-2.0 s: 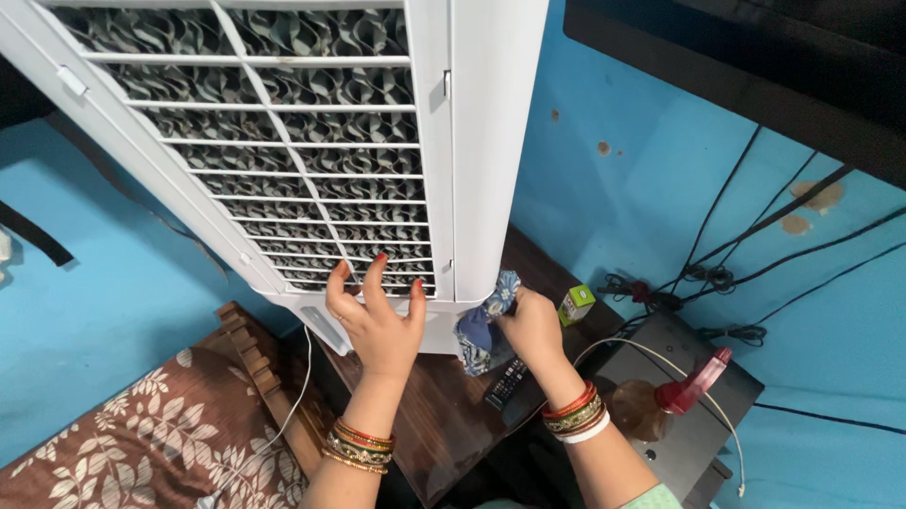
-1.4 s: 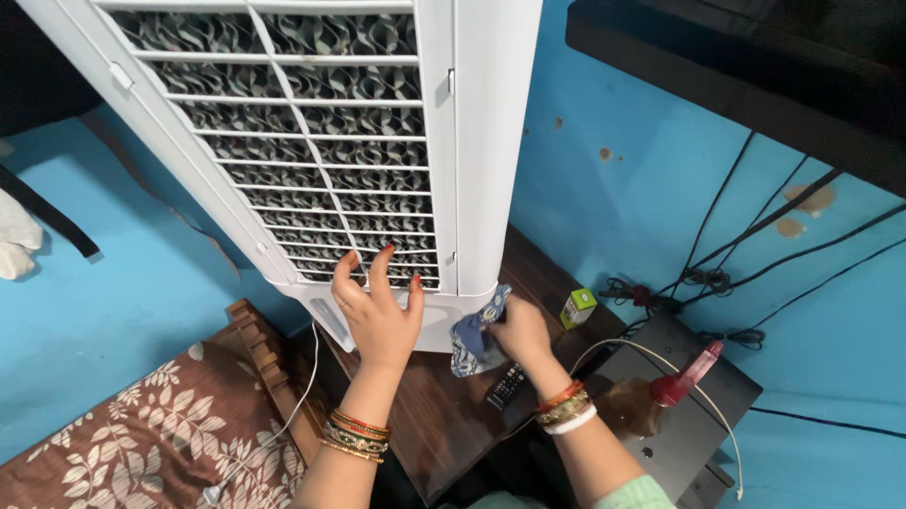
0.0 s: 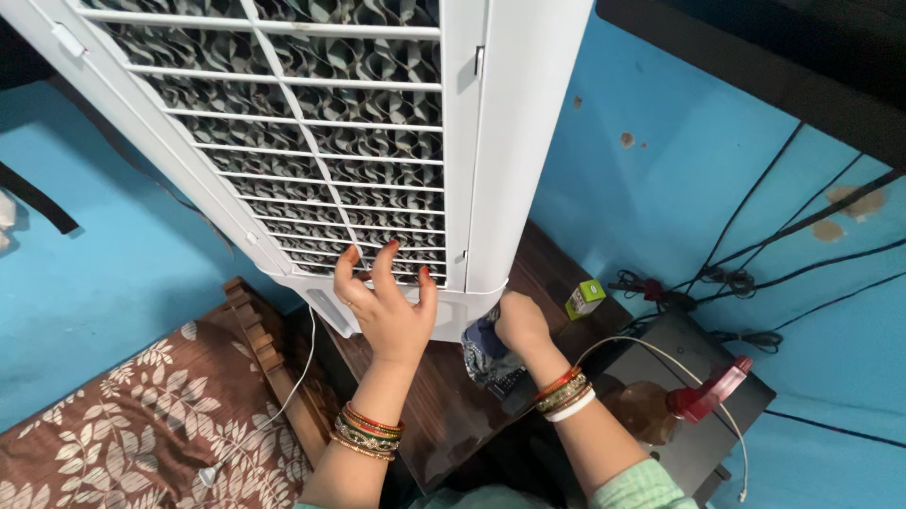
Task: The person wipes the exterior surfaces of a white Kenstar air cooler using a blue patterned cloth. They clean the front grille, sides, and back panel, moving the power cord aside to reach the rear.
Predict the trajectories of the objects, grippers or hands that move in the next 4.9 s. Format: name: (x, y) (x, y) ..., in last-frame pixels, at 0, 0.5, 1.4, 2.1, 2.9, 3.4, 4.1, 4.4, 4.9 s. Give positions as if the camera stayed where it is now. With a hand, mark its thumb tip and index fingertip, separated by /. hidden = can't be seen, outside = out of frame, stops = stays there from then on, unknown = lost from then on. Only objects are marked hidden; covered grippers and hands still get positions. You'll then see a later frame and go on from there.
white Kenstar air cooler: (347, 156) (358, 144) (333, 120) (345, 139) (403, 160) (406, 159) (396, 170) (416, 170) (407, 160)
blue patterned cloth: (487, 353) (468, 363) (515, 275) (536, 253) (443, 351) (653, 208) (608, 188) (613, 193) (555, 207)
left hand: (421, 270)/(390, 244) (420, 267)/(388, 243) (401, 279)/(383, 243) (436, 297)/(401, 250) (313, 317)/(265, 275) (425, 331)/(293, 314) (337, 349)/(257, 283) (341, 352)/(255, 280) (423, 332)/(320, 295)
right hand: (506, 316)/(500, 304) (473, 329)/(469, 324) (536, 262)/(535, 236) (495, 276)/(524, 236) (430, 359)/(456, 319) (642, 193)/(681, 191) (598, 191)/(623, 177) (598, 189)/(617, 177) (555, 200)/(572, 186)

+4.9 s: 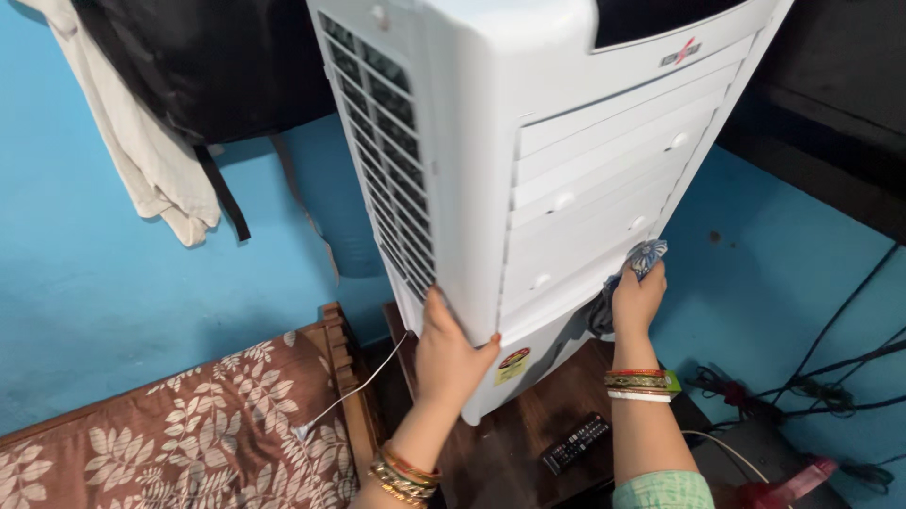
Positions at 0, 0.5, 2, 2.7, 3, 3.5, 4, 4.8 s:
white Kenstar air cooler: (510, 205) (519, 208) (544, 206) (539, 212) (545, 215) (501, 212) (490, 229) (522, 186)
blue patterned cloth: (630, 271) (638, 270) (605, 309) (504, 324) (583, 314) (456, 347) (419, 386) (425, 377)
white power cord with plug: (361, 385) (361, 385) (361, 385) (361, 385) (361, 385) (361, 385) (361, 385) (269, 246)
left hand: (496, 336)/(426, 284) (525, 350)/(456, 302) (455, 326)/(406, 259) (460, 314)/(399, 267) (443, 365)/(405, 317) (410, 410)/(397, 384) (372, 417)/(353, 396) (301, 295)/(295, 285)
right hand: (631, 264)/(649, 256) (635, 272)/(649, 265) (568, 313)/(591, 302) (509, 348)/(512, 318) (579, 319)/(591, 303) (453, 367)/(457, 346) (421, 398)/(422, 381) (429, 396)/(427, 375)

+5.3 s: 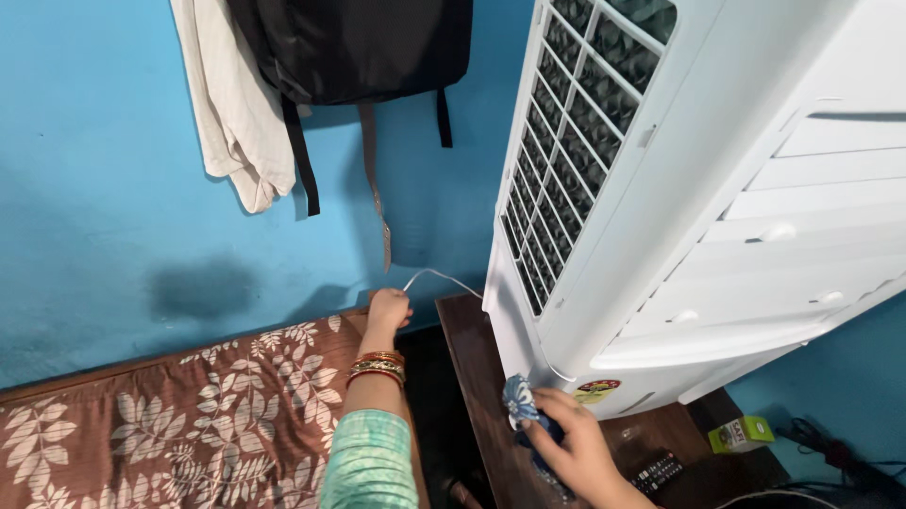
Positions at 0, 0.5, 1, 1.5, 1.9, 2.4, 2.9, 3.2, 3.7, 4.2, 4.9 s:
white Kenstar air cooler: (679, 212) (712, 203) (709, 217) (701, 226) (701, 245) (707, 234) (703, 234) (676, 250) (670, 276) (654, 317) (683, 299)
blue patterned cloth: (524, 410) (543, 417) (592, 387) (568, 425) (546, 460) (534, 415) (537, 425) (550, 440) (520, 460) (499, 444) outside
white power cord with plug: (436, 274) (449, 266) (472, 295) (465, 301) (450, 309) (478, 165) (471, 186) (457, 301) (410, 322) (377, 347) (462, 379)
left hand: (402, 299)/(408, 298) (403, 246)/(411, 238) (458, 305)/(466, 295) (441, 317)/(447, 305) (415, 304)/(417, 294) (443, 166)/(448, 134) (428, 158)/(427, 133) (433, 267)/(436, 251) (365, 349)/(365, 332) (272, 409)/(267, 399) (500, 458)/(507, 431)
right hand: (529, 425)/(527, 402) (544, 429)/(543, 409) (513, 368)/(511, 343) (515, 332)/(525, 308) (547, 388)/(554, 363) (544, 414)/(553, 378) (554, 425)/(561, 388) (571, 439)/(576, 408) (526, 470)/(532, 441) (498, 420)/(486, 386) (537, 501)/(533, 478)

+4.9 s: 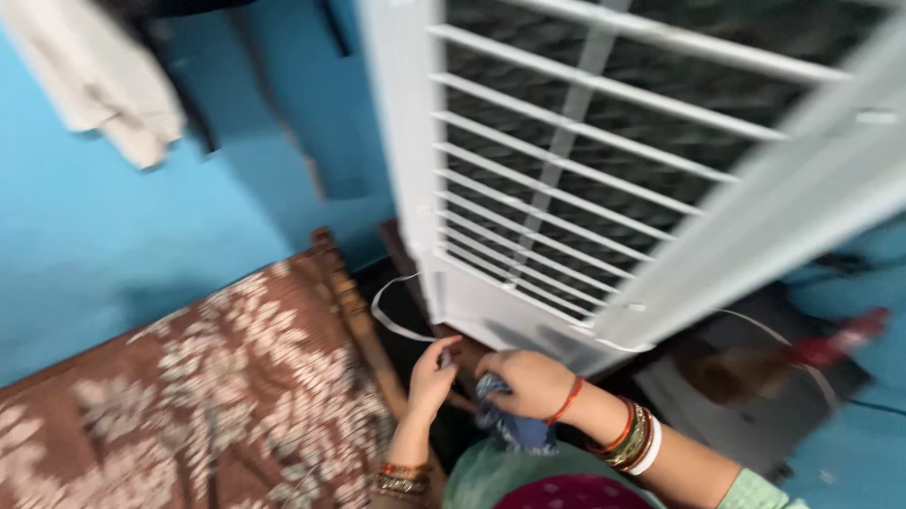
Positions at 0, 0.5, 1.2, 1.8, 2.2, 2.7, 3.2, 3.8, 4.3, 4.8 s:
white Kenstar air cooler: (595, 170) (541, 140) (570, 153) (583, 168) (566, 155) (544, 178) (592, 152) (595, 117) (586, 139) (503, 150)
blue patterned cloth: (512, 420) (667, 425) (567, 441) (636, 307) (652, 284) (644, 322) (648, 292) (648, 263) (631, 309) (608, 355)
white power cord with plug: (382, 311) (513, 356) stops
left hand: (456, 364)/(457, 338) (523, 326)/(486, 323) (459, 295)/(469, 288) (537, 323)/(465, 297) (521, 323)/(464, 289) (465, 324)/(422, 292) (505, 316)/(438, 276) (527, 299)/(449, 266) (455, 280)/(414, 249) (409, 272)/(385, 248)
right hand: (490, 397)/(483, 377) (626, 373)/(658, 341) (524, 379)/(550, 354) (684, 254)/(733, 233) (681, 231)/(693, 211) (676, 274)/(696, 253) (674, 220)/(685, 201) (671, 184)/(679, 178) (667, 256)/(682, 234) (638, 305)/(663, 272)

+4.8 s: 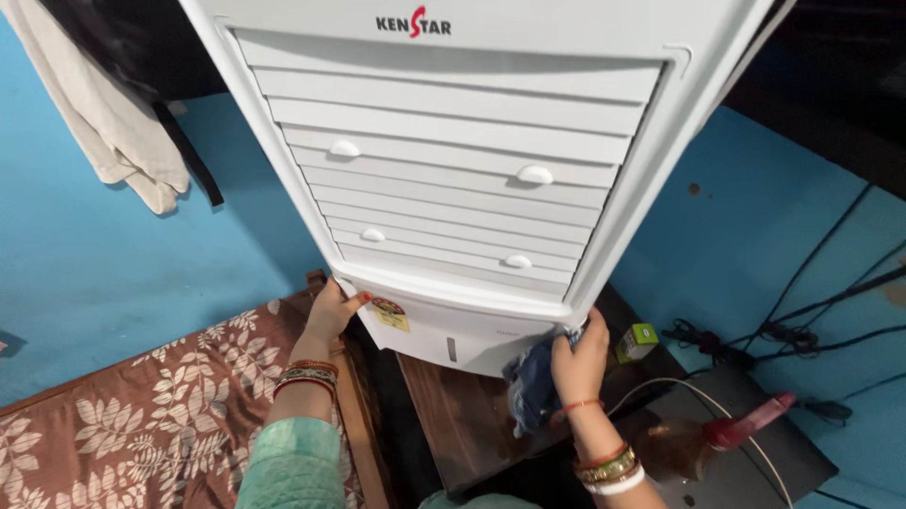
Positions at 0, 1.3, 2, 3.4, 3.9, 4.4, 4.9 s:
white Kenstar air cooler: (446, 191) (459, 198) (455, 169) (468, 179) (469, 171) (469, 171) (472, 178)
blue patterned cloth: (535, 382) (552, 381) (593, 350) (686, 396) (628, 420) (602, 412) (604, 446)
white power cord with plug: (750, 59) (750, 59) (750, 59) outside (829, 242) (500, 173) (433, 165)
left hand: (371, 295)/(355, 273) (380, 294)/(364, 275) (451, 295)/(412, 258) (607, 325)/(640, 294) (624, 309)/(632, 312) (618, 281)/(634, 296) (604, 327)/(592, 294)
right hand: (565, 335)/(589, 306) (583, 336)/(599, 307) (627, 271)/(651, 240) (761, 324)/(755, 316) (664, 358)/(683, 315) (626, 338)/(621, 336) (614, 392)/(613, 390)

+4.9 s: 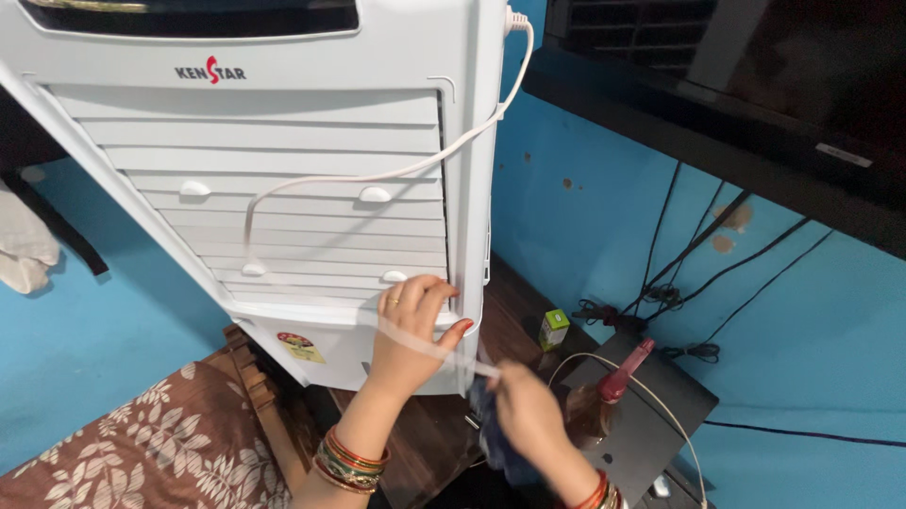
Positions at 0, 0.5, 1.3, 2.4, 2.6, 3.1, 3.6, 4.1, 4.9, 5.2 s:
white Kenstar air cooler: (311, 205) (311, 207) (316, 227) (313, 217) (314, 218) (309, 220) (313, 206) (314, 203) (307, 204) (307, 204)
blue patterned cloth: (498, 431) (514, 450) (478, 398) (467, 349) (478, 338) (477, 341) (452, 349) (459, 371) (476, 357) (532, 246)
white power cord with plug: (269, 198) (258, 257) (306, 326) (478, 201) (489, 251) (486, 254) (458, 277) (464, 294) (378, 451) (407, 328)
left hand: (465, 322)/(448, 294) (470, 327)/(469, 314) (452, 369)/(459, 361) (375, 329)/(340, 284) (379, 327)/(355, 279) (393, 331)/(356, 280) (374, 322)/(330, 273) (398, 363)/(381, 321) (338, 350)/(403, 345) (363, 346)/(386, 342)
right hand: (499, 380)/(499, 378) (501, 391)/(501, 393) (482, 340)/(487, 296) (477, 285)/(480, 246) (463, 277)/(477, 244) (461, 279)/(469, 261) (454, 293)/(456, 274) (463, 319)/(483, 286) (518, 339)/(496, 277) (584, 208)/(595, 130)

